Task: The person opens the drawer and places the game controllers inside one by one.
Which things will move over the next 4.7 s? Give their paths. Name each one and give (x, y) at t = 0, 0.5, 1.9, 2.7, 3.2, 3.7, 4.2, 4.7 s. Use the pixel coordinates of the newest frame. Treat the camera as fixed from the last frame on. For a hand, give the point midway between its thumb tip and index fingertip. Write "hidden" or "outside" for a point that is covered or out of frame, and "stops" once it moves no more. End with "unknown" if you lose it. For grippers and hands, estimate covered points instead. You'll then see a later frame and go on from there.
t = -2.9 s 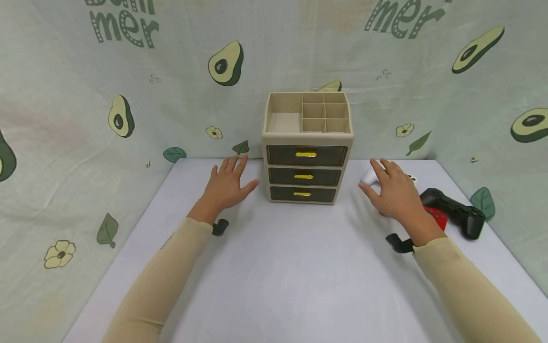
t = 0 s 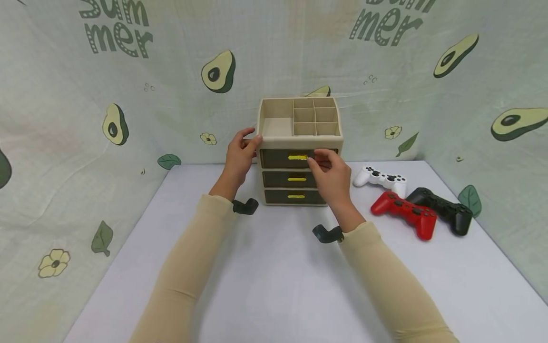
translucent drawer with yellow handle: (298, 158) (298, 159) (304, 156) (307, 161) (309, 167) (310, 169) (312, 172) (313, 175)
left hand: (259, 130) (260, 131) (268, 131) stops
right hand: (313, 155) (311, 152) (310, 147) (313, 153) (317, 161) (318, 164) (321, 168) (321, 173)

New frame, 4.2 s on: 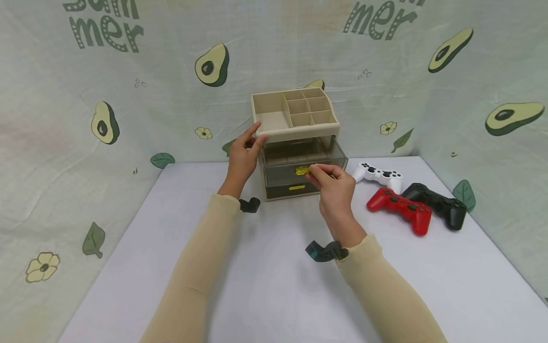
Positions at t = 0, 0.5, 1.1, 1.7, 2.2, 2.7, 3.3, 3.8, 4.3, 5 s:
right hand: (314, 165) (314, 170) (321, 176) (342, 185) (368, 189) (380, 192) (387, 196) (395, 198) (397, 201) (395, 205)

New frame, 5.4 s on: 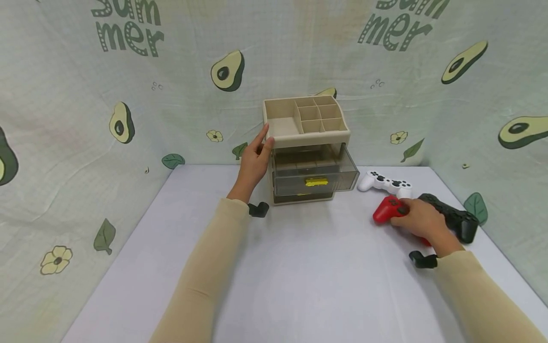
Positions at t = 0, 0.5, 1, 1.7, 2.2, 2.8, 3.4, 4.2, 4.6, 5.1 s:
red game controller: (406, 213) (404, 206) (405, 195) (408, 177) (408, 165) (398, 148) (376, 135) (341, 134) (328, 141) (321, 148)
right hand: (402, 213) (398, 206) (397, 196) (398, 176) (396, 164) (386, 145) (363, 133) (330, 131) (317, 136) (308, 146)

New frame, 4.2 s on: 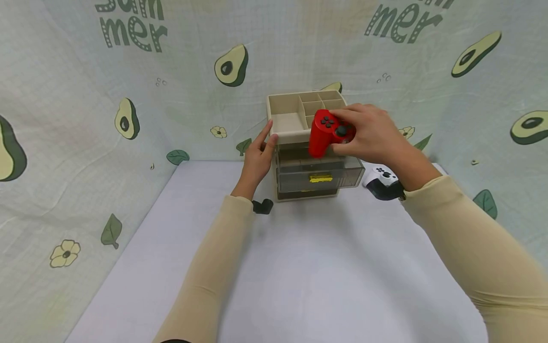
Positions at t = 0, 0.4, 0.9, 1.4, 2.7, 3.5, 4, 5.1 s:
red game controller: (347, 130) (333, 136) (326, 144) (323, 146) (319, 159) (317, 165) (318, 163) (318, 160)
right hand: (335, 126) (322, 132) (312, 142) (312, 145) (311, 160) (311, 163) (323, 157) (346, 163)

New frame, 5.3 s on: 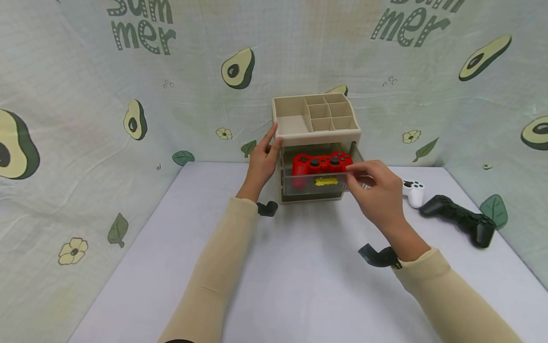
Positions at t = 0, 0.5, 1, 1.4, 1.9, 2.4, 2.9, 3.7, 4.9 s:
translucent drawer with yellow handle: (326, 180) (326, 180) (326, 180) (327, 180) (326, 179) (324, 173) (322, 167) (319, 157) (318, 153)
right hand: (352, 171) (346, 177) (338, 178) (338, 179) (336, 177) (336, 169) (333, 163) (328, 152) (326, 148)

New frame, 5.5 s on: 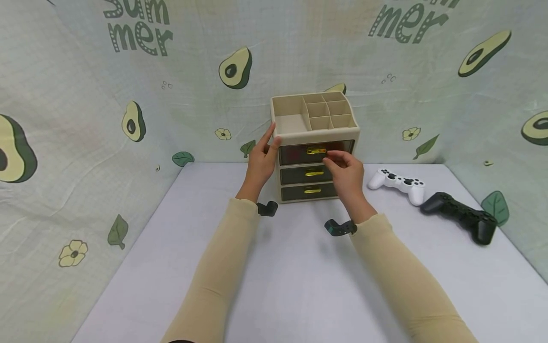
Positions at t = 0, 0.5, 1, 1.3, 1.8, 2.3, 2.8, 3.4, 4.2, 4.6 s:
translucent drawer with yellow handle: (314, 174) (314, 174) (314, 174) (314, 174) (315, 175) (314, 175) (314, 178) (316, 185) (317, 193) (318, 196)
right hand: (328, 154) (330, 165) (327, 170) (325, 170) (321, 168) (321, 169) (322, 173) (323, 180) (325, 191) (327, 195)

